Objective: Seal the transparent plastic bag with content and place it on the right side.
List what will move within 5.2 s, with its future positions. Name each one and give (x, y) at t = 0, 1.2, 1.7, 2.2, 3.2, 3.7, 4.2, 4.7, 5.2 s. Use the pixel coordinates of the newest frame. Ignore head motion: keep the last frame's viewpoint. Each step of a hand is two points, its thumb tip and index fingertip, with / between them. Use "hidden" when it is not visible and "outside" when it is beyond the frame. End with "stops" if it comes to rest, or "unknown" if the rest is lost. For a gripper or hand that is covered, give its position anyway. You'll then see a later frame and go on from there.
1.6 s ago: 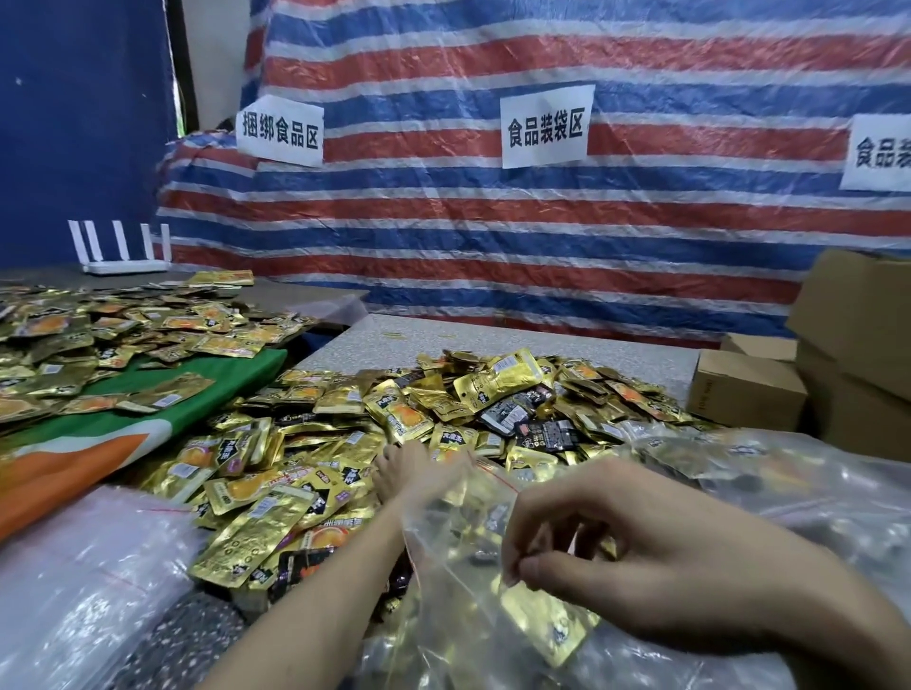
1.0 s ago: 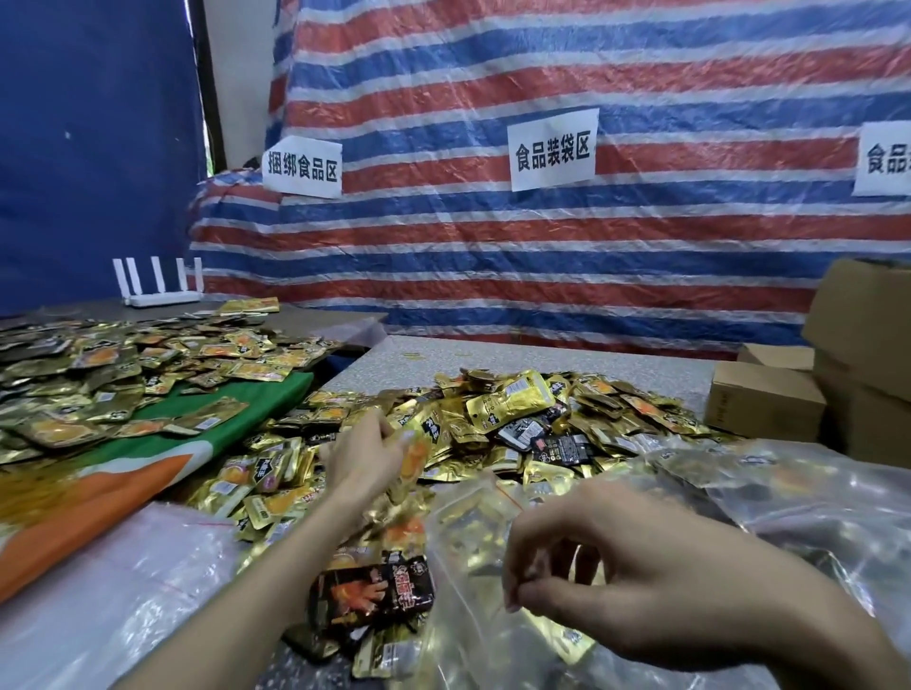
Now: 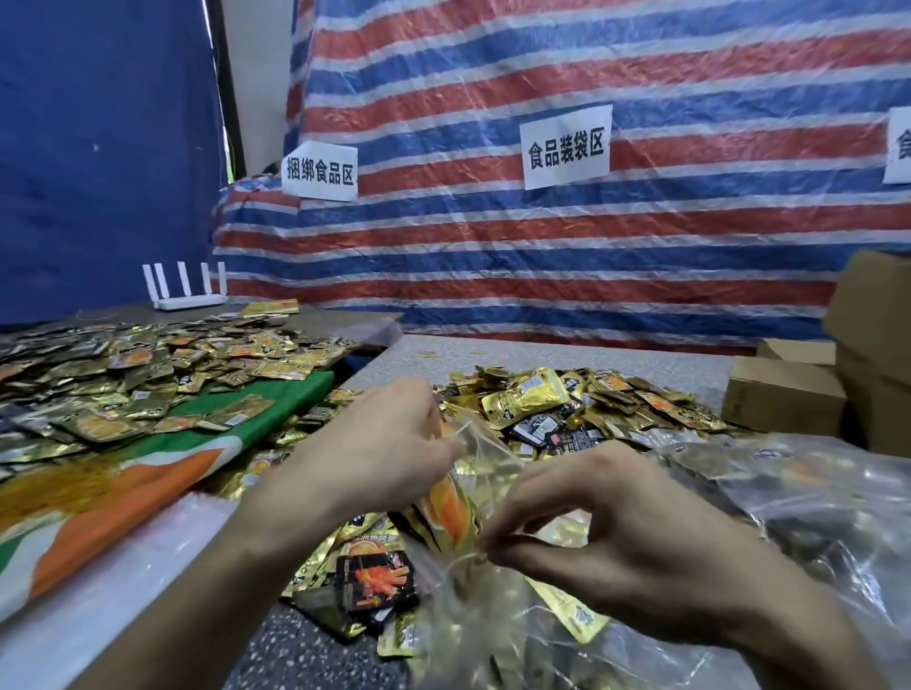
transparent zip bag: (470, 576) (470, 540) (472, 573) (450, 611) (359, 688) (334, 589) (332, 637) (337, 671) outside
bundle of yellow snack packets: (444, 508) (464, 594) (463, 626) (431, 658) outside (373, 667) outside outside outside
bundle of yellow snack packets: hidden (480, 400) (499, 397) (515, 443) hidden hidden hidden hidden hidden
right hand: (489, 545)/(475, 556) (518, 520)/(516, 532) (524, 520)/(523, 539) (494, 541)/(484, 555) (394, 602)/(421, 571) (453, 529)/(442, 534) (471, 551)/(461, 537) (322, 593)/(319, 508) (296, 605)/(298, 599)

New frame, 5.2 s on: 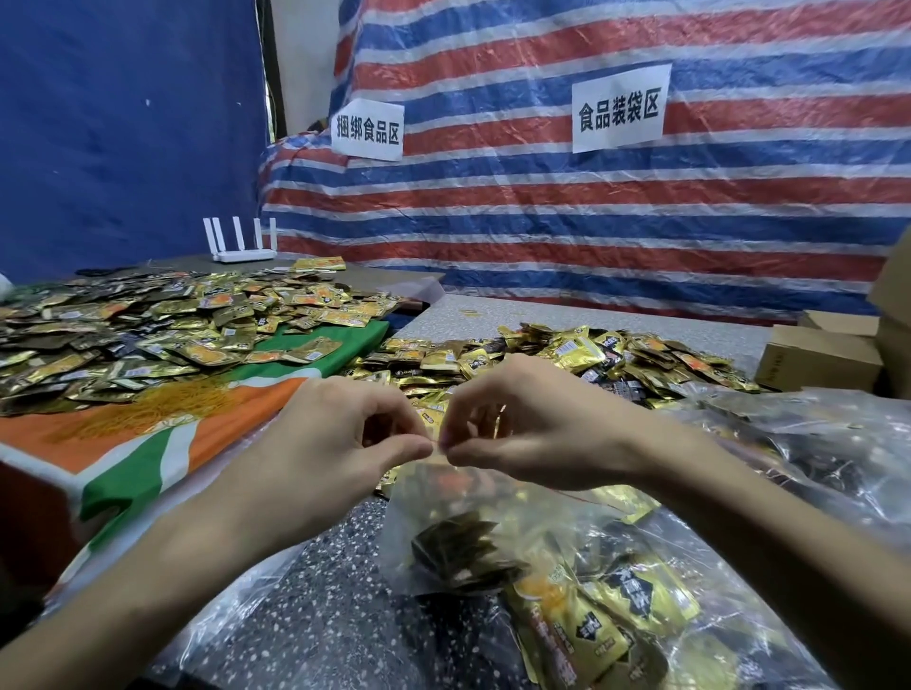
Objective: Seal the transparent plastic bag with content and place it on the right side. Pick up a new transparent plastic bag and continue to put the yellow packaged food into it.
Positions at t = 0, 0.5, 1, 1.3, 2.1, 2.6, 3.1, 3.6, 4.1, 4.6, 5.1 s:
transparent zip bag: (467, 524) (468, 527) (466, 523) (460, 497) (465, 484) (480, 481) (532, 444) (780, 260) (801, 399) hidden hidden
bundle of yellow snack packets: (467, 565) (473, 565) (469, 563) (463, 550) (469, 550) (477, 543) (506, 504) (772, 300) hidden hidden hidden
bundle of yellow snack packets: (451, 539) (466, 536) (464, 534) (467, 521) (537, 501) (596, 488) hidden (813, 267) hidden hidden hidden
left hand: (437, 445)/(426, 456) (443, 446)/(431, 463) (438, 443)/(431, 452) (407, 413)/(397, 422) (377, 399)/(378, 403) (381, 398)/(387, 397) (562, 331)/(565, 343) (691, 358)/(690, 348) (667, 392)/(672, 389) (355, 451)/(334, 446) (253, 448)/(252, 483)
right hand: (444, 449)/(442, 448) (427, 456)/(443, 459) (438, 450)/(447, 457) (474, 446)/(484, 456) (549, 450)/(549, 458) (567, 453)/(590, 460) (565, 469)/(566, 358) (846, 236)/(842, 269) (749, 398)/(789, 386) (502, 447)/(506, 429) (507, 471)/(504, 456)

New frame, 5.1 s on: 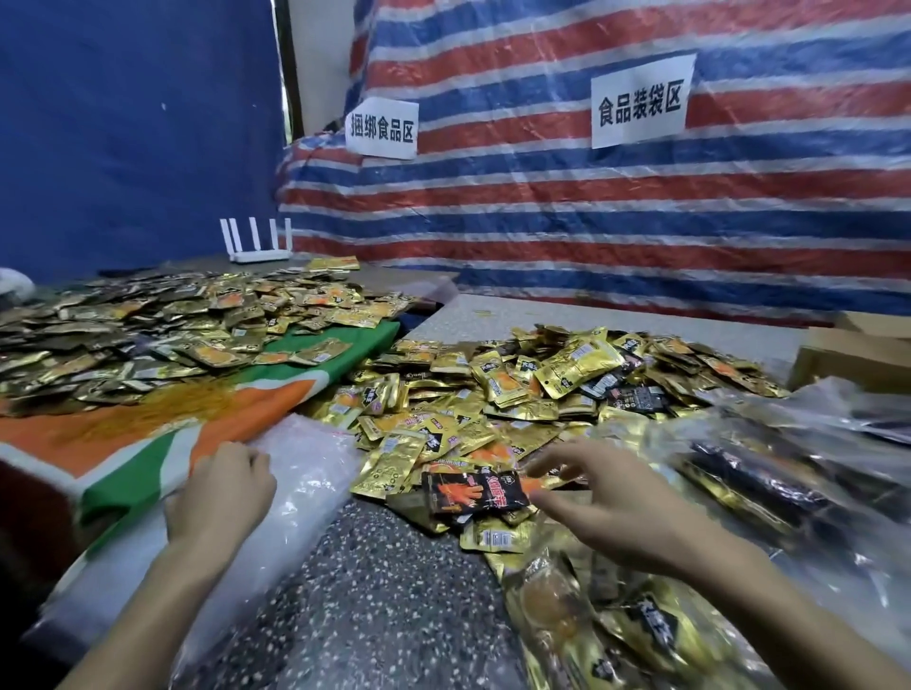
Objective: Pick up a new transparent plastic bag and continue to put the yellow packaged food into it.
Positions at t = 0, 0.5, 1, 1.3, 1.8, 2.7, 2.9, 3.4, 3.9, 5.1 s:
transparent zip bag: (221, 548) (512, 542) (534, 538) (495, 521) (459, 490) (513, 457) (511, 454) (520, 457) (516, 452) (512, 469)
bundle of yellow snack packets: hidden hidden hidden hidden hidden hidden hidden hidden (394, 402) (443, 410)
left hand: (258, 456)/(255, 493) (453, 458)/(459, 496) (486, 455)/(464, 475) (537, 496)/(518, 530) (448, 413)/(468, 414) (421, 402)/(403, 381) (416, 402)/(372, 375) (387, 393)/(399, 371) (371, 397)/(408, 374) (457, 408)/(445, 410)
right hand: (519, 490)/(517, 472) (523, 510)/(512, 481) (554, 513)/(569, 522) (541, 508)/(535, 505) (540, 433)/(532, 396) (535, 418)/(551, 445) (535, 419)/(545, 441) (544, 419)/(555, 441) (536, 420)/(549, 440) (532, 428)/(543, 452)

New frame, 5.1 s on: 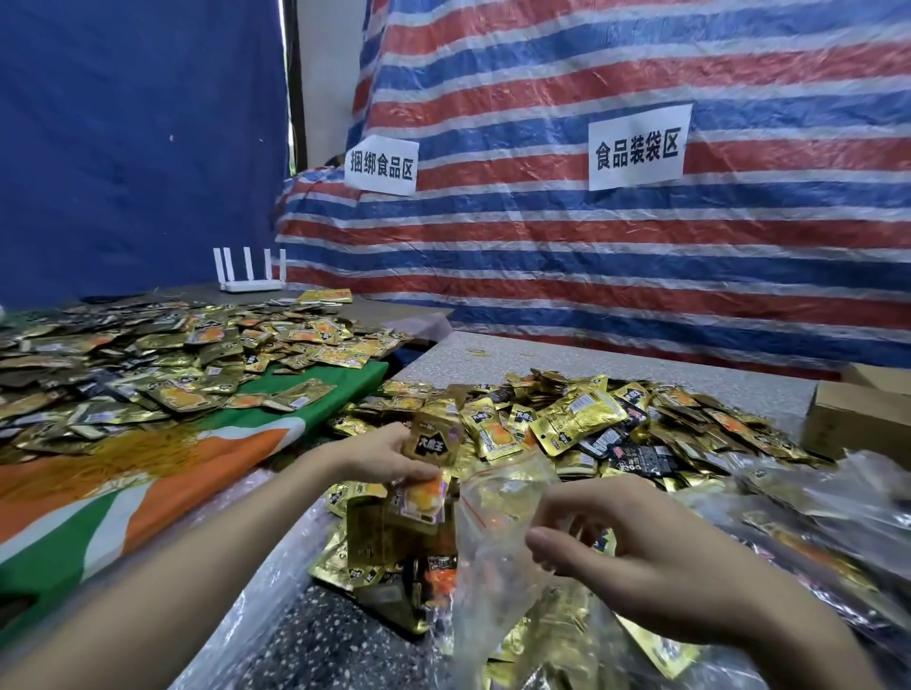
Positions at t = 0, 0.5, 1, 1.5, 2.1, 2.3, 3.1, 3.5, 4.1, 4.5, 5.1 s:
transparent zip bag: (498, 569) (500, 578) (497, 580) (498, 586) (477, 606) (496, 609) (524, 590) (536, 588) (522, 599) (531, 602) (528, 628)
bundle of yellow snack packets: (424, 472) (423, 534) (436, 537) (415, 370) (462, 552) (510, 618) (524, 607) (536, 610) (519, 613) (518, 614) (515, 663)
bundle of yellow snack packets: hidden hidden hidden hidden hidden (415, 541) (431, 541) (392, 428) (503, 390) (540, 467) (522, 601)
left hand: (440, 470)/(426, 472) (405, 547)/(430, 474) (424, 536)/(441, 481) (393, 352)/(408, 335) (517, 474)/(510, 459) (564, 428)/(501, 453) (402, 553)/(454, 517) (397, 452)/(403, 407) (509, 385)/(511, 313) (581, 447)/(560, 406) (497, 520)/(477, 502)
right hand: (523, 527)/(537, 555) (522, 533)/(543, 564) (519, 532)/(540, 563) (510, 546)/(522, 563) (492, 525)/(497, 544) (525, 492)/(527, 511) (566, 493)/(563, 515) (566, 494)/(566, 516) (562, 510)/(546, 515) (563, 492)/(548, 489) (552, 520)/(568, 513)

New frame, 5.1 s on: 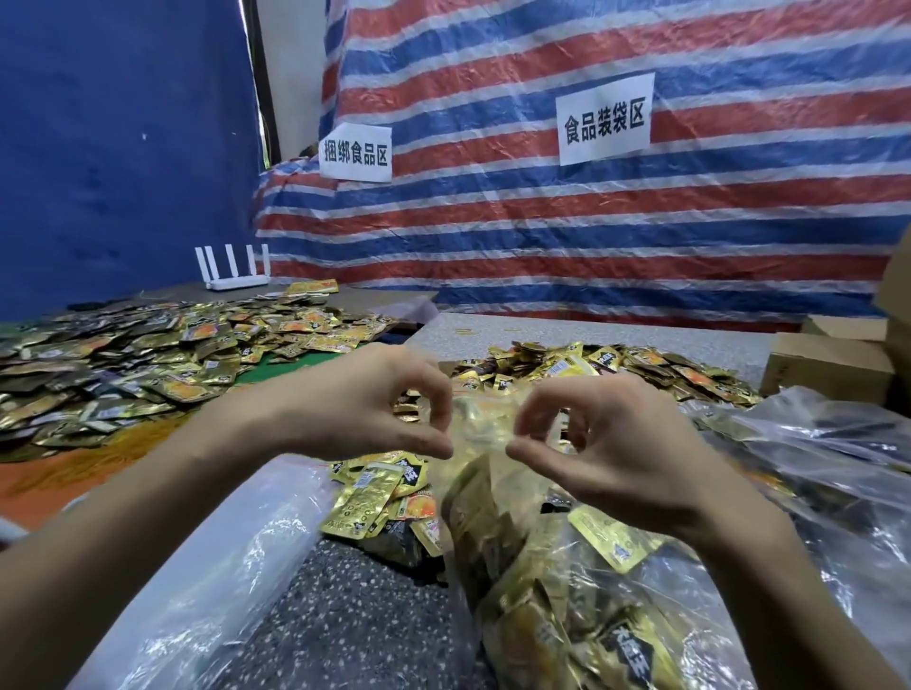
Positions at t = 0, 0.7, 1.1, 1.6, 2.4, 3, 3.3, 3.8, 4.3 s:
transparent zip bag: (491, 526) (410, 539) (382, 593) (371, 581) (400, 595) (374, 621) (372, 627) (391, 613) (407, 598)
bundle of yellow snack packets: (481, 552) (425, 596) (390, 658) (378, 655) (414, 672) (406, 654) (405, 660) (415, 653) (420, 672)
bundle of yellow snack packets: (484, 505) (407, 523) (376, 574) (378, 575) (413, 586) (410, 592) (409, 598) (416, 594) (424, 585)
left hand: (464, 449)/(448, 438) (368, 404)/(374, 406) (351, 464)/(341, 463) (316, 450)/(323, 416) (325, 468)/(315, 479) (354, 479)/(359, 471) (360, 473)/(361, 481) (368, 468)/(378, 486) (355, 448)/(364, 465)
right hand: (505, 443)/(521, 439) (507, 419)/(501, 414) (491, 492)/(511, 477) (519, 478)/(505, 478) (542, 482)/(519, 456) (362, 478)/(370, 470) (373, 472)/(364, 490) (386, 470)/(402, 480) (484, 483)/(490, 495)

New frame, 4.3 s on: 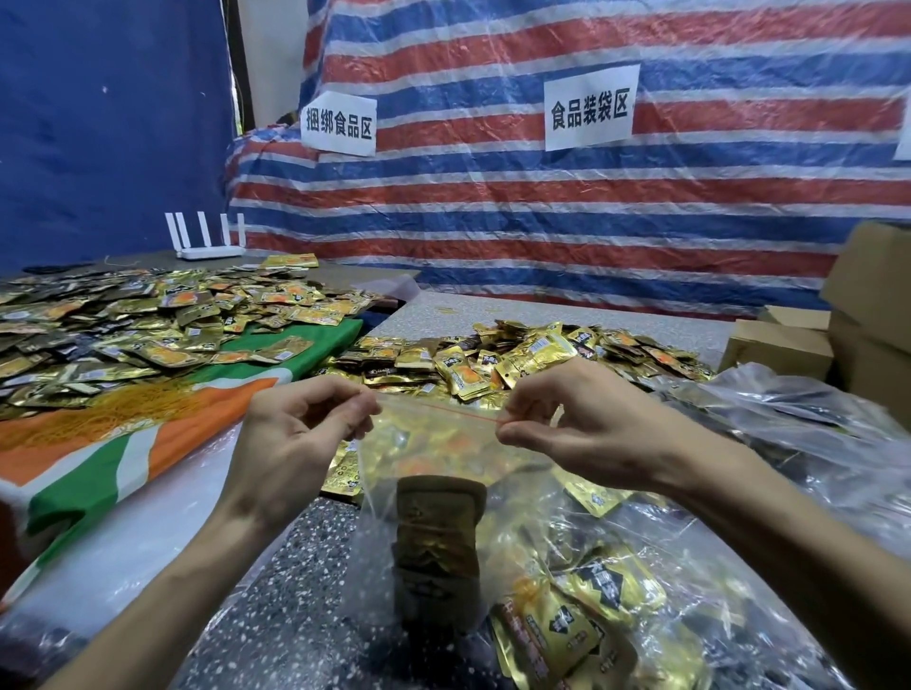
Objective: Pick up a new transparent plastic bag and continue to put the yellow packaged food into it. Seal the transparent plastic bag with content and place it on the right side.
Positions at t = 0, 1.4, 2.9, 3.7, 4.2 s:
transparent zip bag: (434, 512) (630, 324) (668, 412) stops
bundle of yellow snack packets: (436, 583) (574, 376) hidden hidden hidden
bundle of yellow snack packets: (438, 512) (619, 352) hidden hidden hidden
transparent zip bag: hidden hidden (187, 525) (441, 483) (497, 523)
left hand: (372, 398)/(383, 412) (630, 228)/(634, 246) (251, 447)/(240, 489) (425, 430)/(421, 440) (495, 493)/(495, 487)
right hand: (490, 429)/(494, 440) (634, 467)/(658, 491) (513, 461)/(515, 470) (525, 441)/(526, 456) (500, 492)/(496, 502)

